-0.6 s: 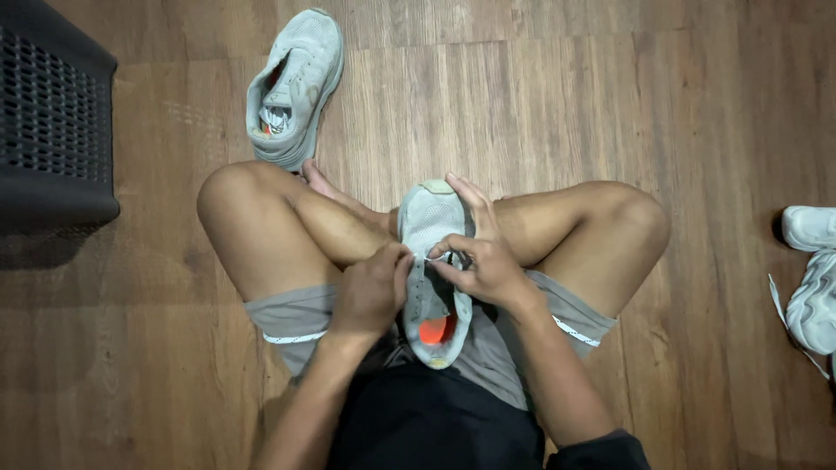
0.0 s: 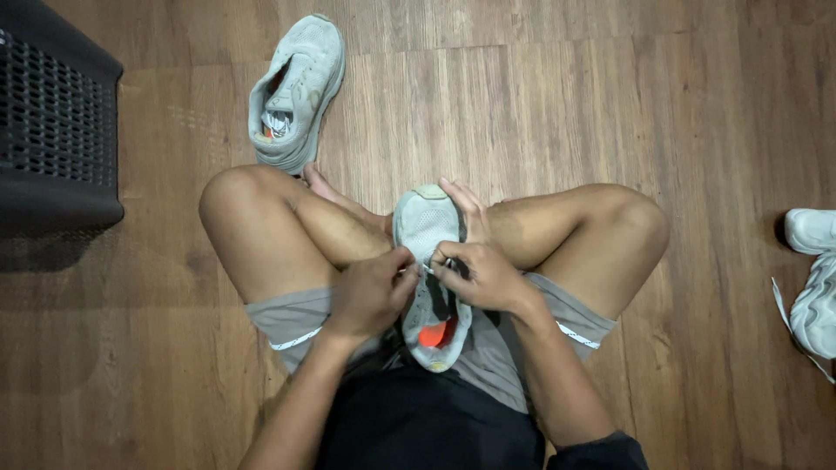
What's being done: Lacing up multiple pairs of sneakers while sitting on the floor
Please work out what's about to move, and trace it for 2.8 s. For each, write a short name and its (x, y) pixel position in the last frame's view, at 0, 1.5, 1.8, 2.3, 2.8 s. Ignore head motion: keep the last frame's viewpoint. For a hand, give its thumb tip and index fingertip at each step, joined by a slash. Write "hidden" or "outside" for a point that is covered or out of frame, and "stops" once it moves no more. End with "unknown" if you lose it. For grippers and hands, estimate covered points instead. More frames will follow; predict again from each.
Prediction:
white shoelace: (426, 266) (419, 261) (425, 256) (434, 249) (428, 261)
left hand: (417, 268)/(410, 274) (402, 260)/(406, 276) (424, 261)/(410, 259) (417, 259)/(410, 275) (413, 270)/(410, 286)
right hand: (429, 270)/(438, 267) (460, 259)/(465, 219) (464, 241)/(476, 242) (460, 254)/(461, 275) (454, 276)/(458, 296)

